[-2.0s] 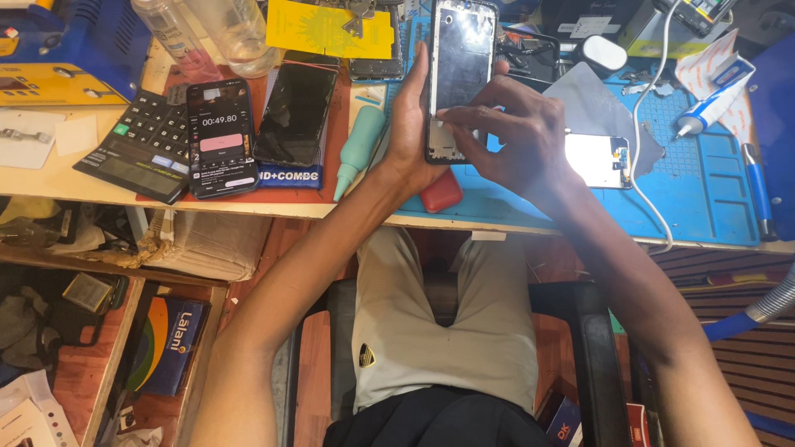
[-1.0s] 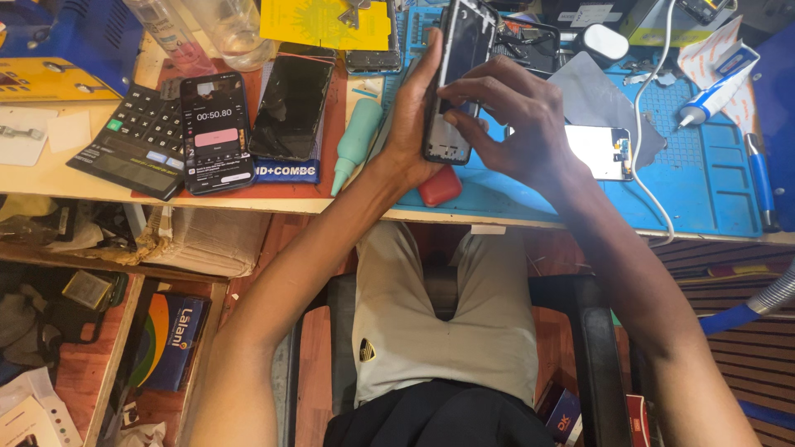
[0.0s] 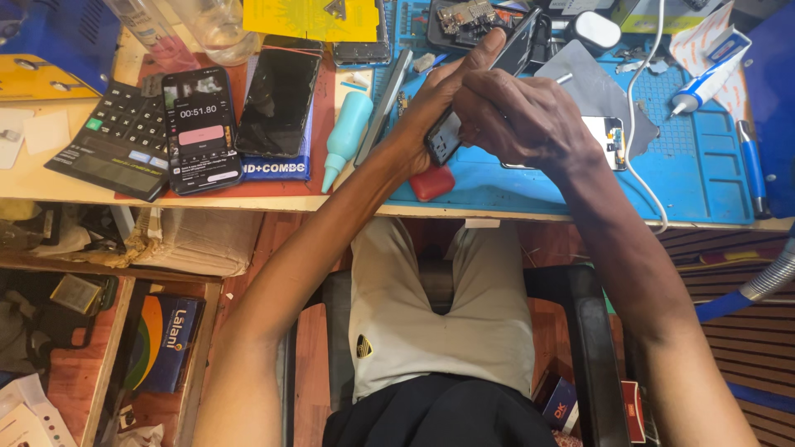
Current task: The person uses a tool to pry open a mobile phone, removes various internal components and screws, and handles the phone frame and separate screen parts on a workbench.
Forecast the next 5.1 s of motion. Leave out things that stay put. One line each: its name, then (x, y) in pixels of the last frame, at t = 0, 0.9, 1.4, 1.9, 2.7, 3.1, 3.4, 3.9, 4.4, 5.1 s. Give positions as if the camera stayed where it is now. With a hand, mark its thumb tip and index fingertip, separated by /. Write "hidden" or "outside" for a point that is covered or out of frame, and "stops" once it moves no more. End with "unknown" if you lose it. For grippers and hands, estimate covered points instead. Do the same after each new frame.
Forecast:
opened phone frame: (482, 87) (478, 89) (471, 107) (470, 123) (481, 113) (497, 112) (506, 107) (483, 96) (476, 82) (471, 86)
thin metal pry tool: (560, 81) hidden hidden hidden hidden (587, 77) (598, 52) (589, 80) (554, 105) (548, 117)
left hand: (480, 43)/(501, 59) (480, 44)/(488, 80) (440, 61)/(487, 37) (431, 55)/(484, 34) (431, 35)/(483, 55) (423, 32)/(490, 38) (438, 33)/(510, 82) (425, 39)/(464, 47) (414, 47)/(464, 41) (414, 51)/(459, 46)
right hand: (459, 126)/(462, 100) (462, 117)/(471, 100) (538, 29)/(544, 4) (470, 65)/(469, 55) (476, 63)/(471, 51) (477, 77)/(469, 71) (482, 79)/(470, 73) (473, 92)/(462, 82) (444, 125)/(431, 114) (443, 132)/(429, 123)

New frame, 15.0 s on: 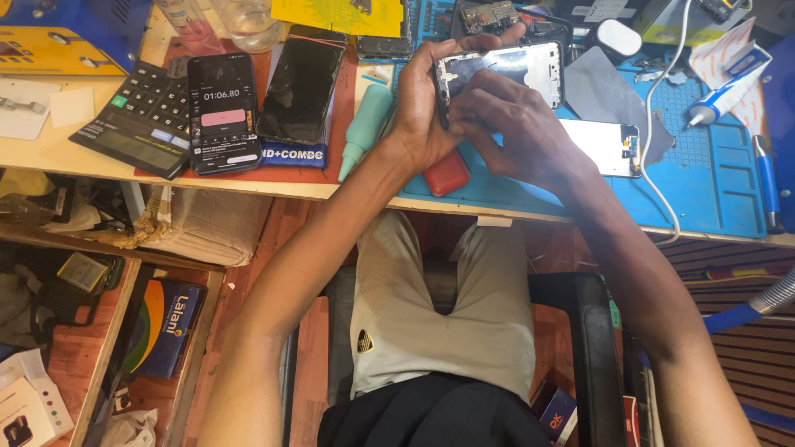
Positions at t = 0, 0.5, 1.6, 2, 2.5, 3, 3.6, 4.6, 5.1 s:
opened phone frame: (499, 84) (505, 83) (513, 82) (519, 80) (517, 84) (518, 88) (507, 116) (483, 122) (481, 114)
thin metal pry tool: hidden hidden hidden hidden hidden hidden hidden (561, 60) (528, 82)
left hand: (446, 43)/(495, 40) (447, 42)/(502, 44) (445, 21)/(511, 49) (444, 32)/(515, 45) (447, 28)/(517, 38) (450, 26)/(521, 41) (442, 19)/(527, 71) (412, 18)/(522, 45) (413, 15)/(516, 29)
right hand: (457, 132)/(458, 118) (482, 106)/(484, 105) (467, 114)/(470, 67) (478, 107)/(478, 90) (491, 95)/(487, 85) (502, 79)/(497, 80) (564, 26)/(557, 25) (541, 38)/(539, 2) (490, 70)/(487, 56)

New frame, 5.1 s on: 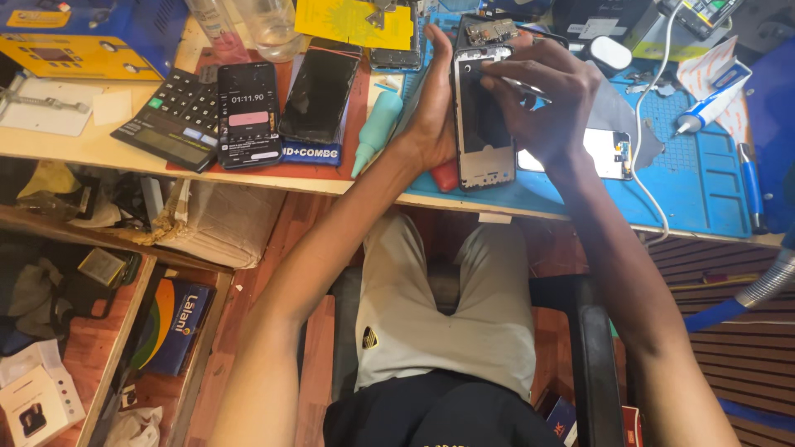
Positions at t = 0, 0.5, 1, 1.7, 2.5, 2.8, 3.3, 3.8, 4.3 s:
thin metal pry tool: (528, 89) (537, 92) (580, 116) (582, 118) (585, 119) (586, 119) (584, 120) (588, 113) (599, 100)
left hand: (427, 29)/(518, 44) (435, 33)/(518, 59) (442, 37)/(511, 56) (452, 35)/(513, 54) (456, 38)/(514, 56) (451, 37)/(515, 58) (453, 31)/(517, 56) (456, 31)/(516, 53) (468, 28)/(518, 48)

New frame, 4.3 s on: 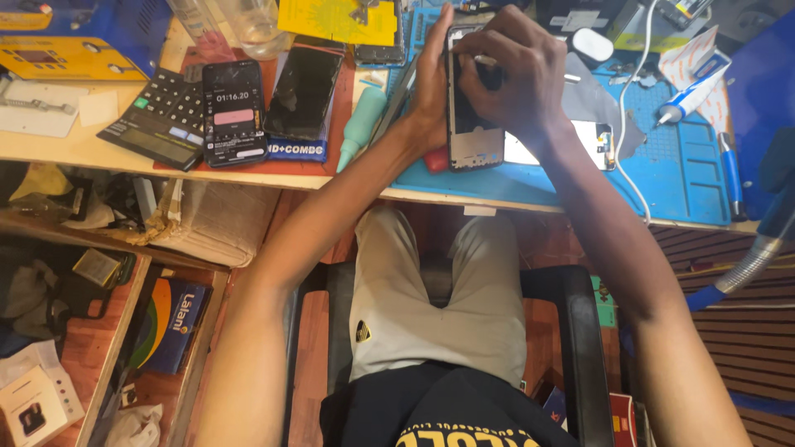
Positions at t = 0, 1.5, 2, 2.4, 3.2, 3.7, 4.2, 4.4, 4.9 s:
thin metal pry tool: (569, 77) (565, 77) (564, 83) (562, 84) (568, 83) (527, 77) (515, 61) stops
right hand: (471, 59)/(463, 50) (466, 72)/(457, 62) (470, 67)/(461, 55) (472, 66)/(461, 54) (472, 66)/(465, 57) (474, 69)/(465, 61) (481, 51)/(475, 37) (482, 49)/(484, 37) (484, 43)/(478, 20)

